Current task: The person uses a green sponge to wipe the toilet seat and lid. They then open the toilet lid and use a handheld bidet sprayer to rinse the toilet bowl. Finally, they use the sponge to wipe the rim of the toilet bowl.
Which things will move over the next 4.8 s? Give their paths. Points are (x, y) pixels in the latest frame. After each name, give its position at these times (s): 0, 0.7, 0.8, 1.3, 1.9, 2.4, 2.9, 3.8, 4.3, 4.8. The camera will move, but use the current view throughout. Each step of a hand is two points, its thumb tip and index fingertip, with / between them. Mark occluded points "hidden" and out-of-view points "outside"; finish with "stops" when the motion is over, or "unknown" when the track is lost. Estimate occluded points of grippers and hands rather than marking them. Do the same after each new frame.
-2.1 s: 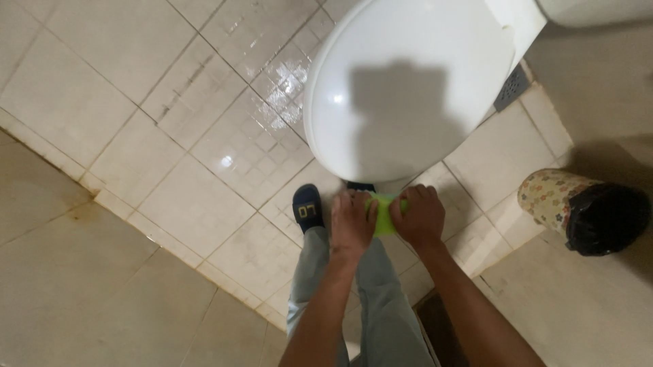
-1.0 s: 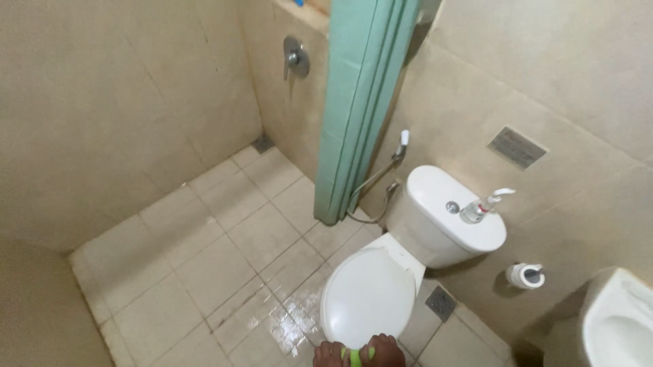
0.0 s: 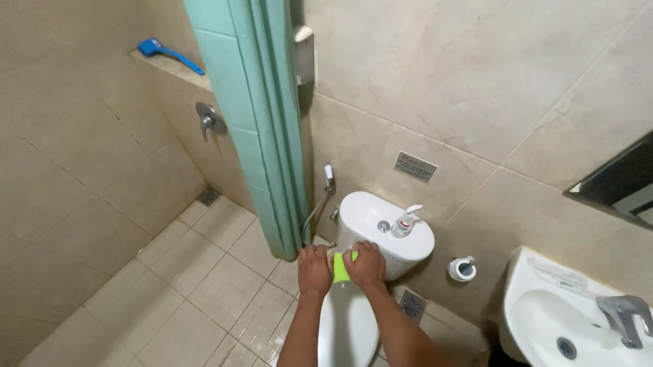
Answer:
green sponge: (341, 267) (351, 231) (352, 229) (357, 230) (351, 210) (359, 231) stops
white toilet lid: (347, 324) (347, 324) (347, 324) (347, 324) (347, 324) (347, 324) (347, 324) (347, 324) (347, 324) (334, 359)
left hand: (332, 256)/(325, 251) (341, 202)/(337, 203) (342, 200)/(339, 202) (352, 203)/(349, 200) (340, 200)/(332, 193) (326, 245)/(318, 233) (315, 329)/(314, 311) outside outside outside
right hand: (349, 251)/(354, 252) (358, 201)/(362, 205) (359, 199)/(362, 203) (361, 204)/(368, 198) (356, 192)/(364, 185) (344, 250)/(351, 234) (349, 345)/(355, 327) outside outside outside

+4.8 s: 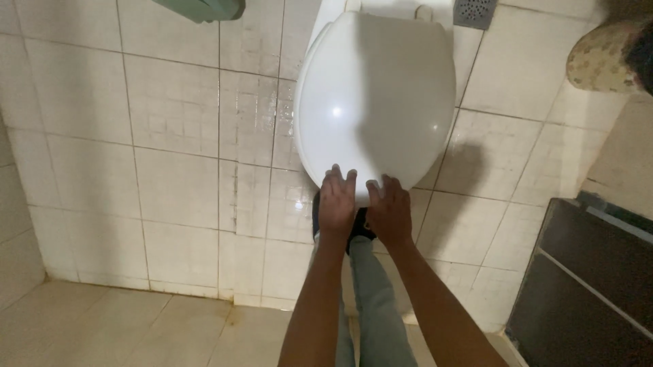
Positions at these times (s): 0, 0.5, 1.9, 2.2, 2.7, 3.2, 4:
white toilet lid: (374, 107) (374, 95) (398, 80) (393, 15) outside outside outside
left hand: (346, 191)/(348, 168) (357, 191)/(361, 168) (394, 152)/(389, 123) (421, 2)/(414, 6) outside outside outside
right hand: (372, 199)/(374, 181) (361, 210)/(363, 185) (465, 167)/(444, 112) outside outside outside unknown

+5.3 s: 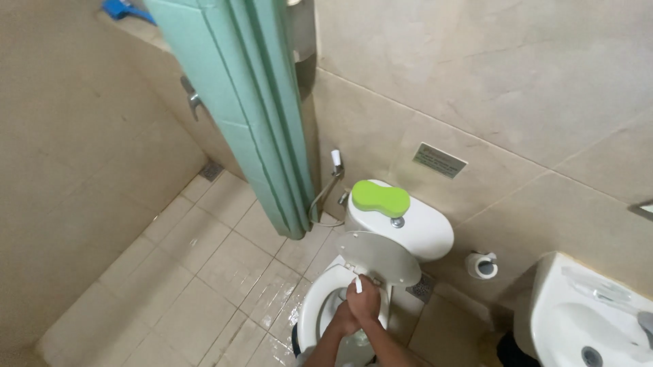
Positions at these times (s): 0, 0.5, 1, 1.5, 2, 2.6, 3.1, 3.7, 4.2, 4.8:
clear spray bottle with white trigger: (359, 311) (355, 328) (326, 351) (301, 359) (303, 363) outside outside outside outside outside
left hand: (372, 312)/(369, 300) (364, 342)/(359, 327) outside/(329, 354) outside/(302, 360) outside/(308, 360) outside outside outside outside outside
right hand: (354, 280)/(358, 277) (348, 296)/(349, 301) (320, 313)/(333, 324) (298, 317)/(312, 324) (299, 324)/(307, 328) (333, 347)/(337, 353) (357, 366)/outside outside outside outside

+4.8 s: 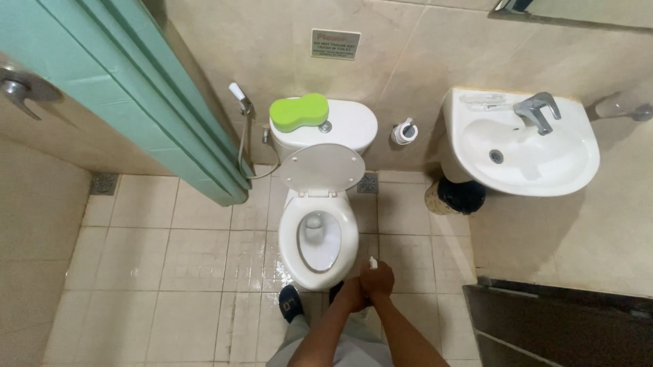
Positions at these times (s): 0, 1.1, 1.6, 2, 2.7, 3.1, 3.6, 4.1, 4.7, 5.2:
clear spray bottle with white trigger: (366, 292) (359, 304) (339, 298) (315, 287) (302, 281) (317, 232) (333, 174) (341, 136) (345, 115) (346, 111)
left hand: (376, 299)/(370, 288) (367, 311)/(359, 304) (342, 308)/(333, 302) (310, 305)/(301, 299) (308, 289)/(297, 284) (322, 247)/(312, 231) (333, 197)/(325, 177) (351, 144)/(338, 131) (344, 116)/(337, 107) (342, 121)/(331, 110)
right hand: (365, 261)/(370, 269) (355, 269)/(361, 278) (332, 265)/(339, 269) (299, 258)/(307, 255) (277, 259)/(283, 260) (299, 215)/(305, 211) (311, 158)/(313, 162) (331, 105)/(334, 108) (335, 88)/(338, 80) (334, 104)/(352, 83)

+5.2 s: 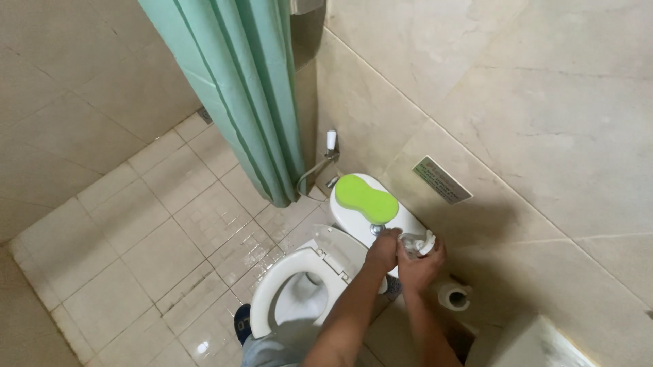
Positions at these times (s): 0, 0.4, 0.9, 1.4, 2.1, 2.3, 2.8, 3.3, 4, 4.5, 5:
green sponge: (366, 199) (366, 199) (366, 176) (317, 195) (217, 324) (222, 344) (243, 354) (250, 329) (264, 315) (268, 312) (266, 308)
left hand: (400, 252)/(400, 232) (352, 245)/(351, 223) (238, 263)/(224, 244) (236, 284)/(230, 261) (226, 345)/(200, 309) (235, 362)/(207, 334) outside/(227, 344) (255, 339)/(238, 323) (267, 325)/(254, 312) (269, 324)/(259, 314) (270, 323)/(262, 314)
right hand: (398, 241)/(433, 236) (367, 237)/(385, 225) (363, 194)/(370, 166) (327, 213)/(333, 185) (223, 343)/(209, 315) (226, 366)/(212, 337) outside/(233, 348) (253, 345)/(244, 329) (270, 320)/(266, 309) (271, 317)/(271, 309) (271, 312)/(272, 304)

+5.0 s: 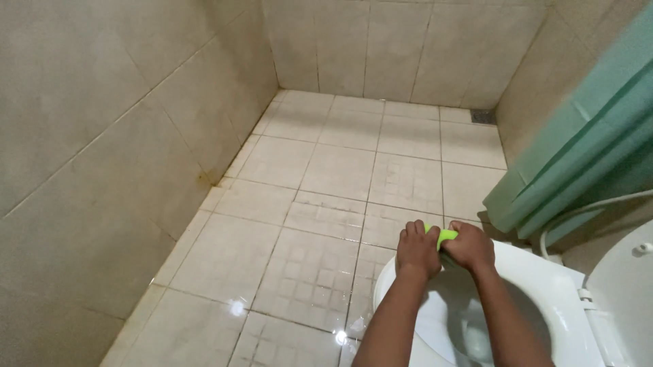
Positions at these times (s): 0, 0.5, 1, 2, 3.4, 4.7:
green sponge: (443, 236) (450, 234) (450, 241) (457, 250) (435, 261) (429, 265)
left hand: (432, 253)/(433, 236) (439, 254)/(439, 233) (440, 260)/(440, 241) (446, 264)/(452, 246) (425, 272)/(435, 250) (429, 256)/(429, 249)
right hand: (445, 243)/(452, 239) (451, 241)/(458, 240) (450, 248)/(456, 246) (457, 255)/(467, 247) (432, 276)/(446, 261) (420, 283)/(436, 259)

